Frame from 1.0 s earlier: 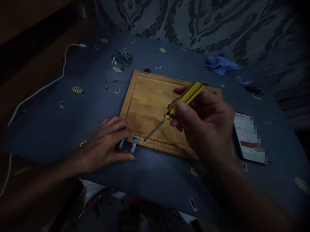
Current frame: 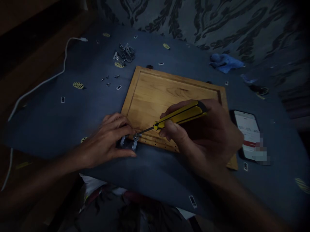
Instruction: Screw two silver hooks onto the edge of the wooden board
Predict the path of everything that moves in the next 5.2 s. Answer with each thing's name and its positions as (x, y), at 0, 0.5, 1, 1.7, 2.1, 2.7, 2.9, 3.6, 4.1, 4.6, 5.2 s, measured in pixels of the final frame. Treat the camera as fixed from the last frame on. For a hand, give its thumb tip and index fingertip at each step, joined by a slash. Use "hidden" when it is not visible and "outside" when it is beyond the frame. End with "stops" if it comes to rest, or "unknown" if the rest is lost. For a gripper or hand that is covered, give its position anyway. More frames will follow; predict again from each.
yellow and black screwdriver: (169, 121) (161, 115) (158, 112) (171, 104) (163, 109) (157, 112) (149, 115) (149, 119) (164, 111) (157, 111) (152, 115)
right hand: (160, 121)/(171, 115) (137, 123)/(155, 108) (134, 119)/(146, 119) (147, 108)/(167, 117) (140, 114)/(158, 117) (137, 123)/(149, 119) (139, 129)/(137, 123) (130, 134)/(144, 129) (148, 109)/(164, 116) (138, 114)/(150, 114) (135, 129)/(146, 121)

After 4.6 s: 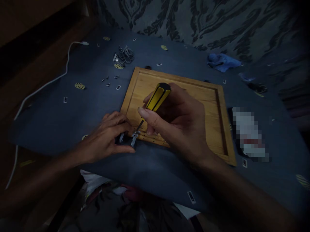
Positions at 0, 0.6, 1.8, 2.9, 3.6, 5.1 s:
yellow and black screwdriver: (152, 106) (148, 110) (151, 107) (164, 99) (150, 106) (150, 111)
right hand: (134, 108)/(146, 109) (131, 121)/(141, 115) (132, 113)/(147, 114) (137, 110)/(156, 108) (133, 114)/(148, 114) (134, 119)/(143, 109)

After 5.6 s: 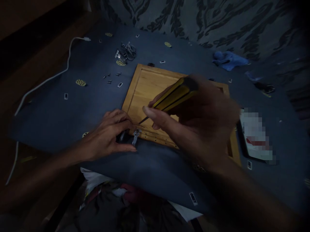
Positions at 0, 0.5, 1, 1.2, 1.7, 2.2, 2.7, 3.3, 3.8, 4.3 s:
yellow and black screwdriver: (165, 102) (159, 105) (153, 109) (153, 111) (164, 101) (155, 106) (154, 112) (154, 116) (164, 108) (167, 114)
right hand: (136, 112)/(161, 114) (132, 113)/(154, 114) (135, 120)/(146, 119) (130, 119)/(146, 118) (143, 112)/(156, 116) (136, 118)/(148, 119) (138, 126)/(142, 121) (132, 130)/(139, 120) (134, 113)/(156, 120) (145, 113)/(156, 107)

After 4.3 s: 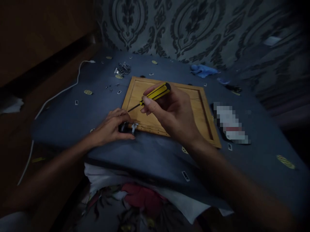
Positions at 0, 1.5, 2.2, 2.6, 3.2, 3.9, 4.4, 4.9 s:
yellow and black screwdriver: (150, 99) (151, 110) (143, 105) (152, 107) (152, 107) (141, 101) (156, 90) (158, 102)
right hand: (137, 99)/(144, 96) (144, 110)/(150, 113) (132, 107)/(147, 110) (142, 107)/(151, 111) (141, 108)/(150, 111) (129, 107)/(138, 109) (141, 91)/(151, 96) (146, 103)/(150, 102)

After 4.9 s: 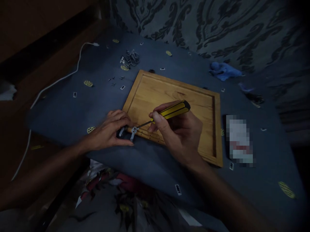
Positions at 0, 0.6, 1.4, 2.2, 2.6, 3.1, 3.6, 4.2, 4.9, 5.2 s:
yellow and black screwdriver: (164, 115) (157, 117) (150, 115) (161, 108) (158, 116) (156, 118) (152, 117) (155, 115) (152, 116) (153, 115)
left hand: (136, 145)/(133, 129) (136, 145)/(136, 128) (136, 146)/(134, 127) (136, 146)/(132, 129) (136, 146)/(134, 128) (136, 145)/(135, 128) (136, 145)/(133, 130) (135, 145)/(134, 129) (130, 126)/(129, 119) (112, 78)/(115, 81)
right hand: (150, 114)/(155, 112) (143, 116)/(147, 116) (132, 121)/(140, 120) (142, 112)/(153, 118) (143, 116)/(147, 123) (141, 118)/(146, 124) (137, 116)/(147, 125) (143, 114)/(151, 124) (142, 110)/(150, 122) (144, 110)/(152, 124)

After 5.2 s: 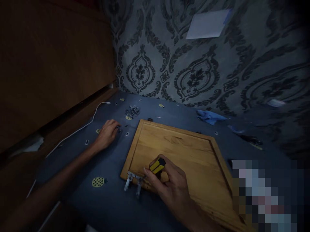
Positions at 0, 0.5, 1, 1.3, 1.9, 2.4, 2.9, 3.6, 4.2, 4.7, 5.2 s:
yellow and black screwdriver: (155, 168) (156, 167) (156, 166) (156, 167) (155, 167) (155, 166) (155, 163) (154, 164) (155, 164) (157, 164) (158, 163)
small dark screw: hidden hidden hidden hidden hidden (123, 146) hidden hidden hidden (131, 159) (131, 159)
left hand: (119, 127)/(121, 128) (120, 129)/(118, 126) (110, 130)/(113, 131) (109, 132)/(112, 132) (107, 133)/(109, 132) (122, 146)/(120, 145) (138, 177)/(142, 183) (133, 166)/(137, 169) (129, 164)/(130, 160) (143, 199)/(143, 175) (144, 200)/(141, 177)
right hand: (147, 163)/(155, 178) (147, 162)/(156, 177) (147, 162)/(155, 175) (143, 166)/(154, 178) (141, 166)/(153, 178) (142, 168)/(151, 178) (143, 167)/(148, 170) (143, 166)/(149, 174) (144, 166)/(150, 175) (143, 165)/(150, 171) (143, 164)/(147, 166)

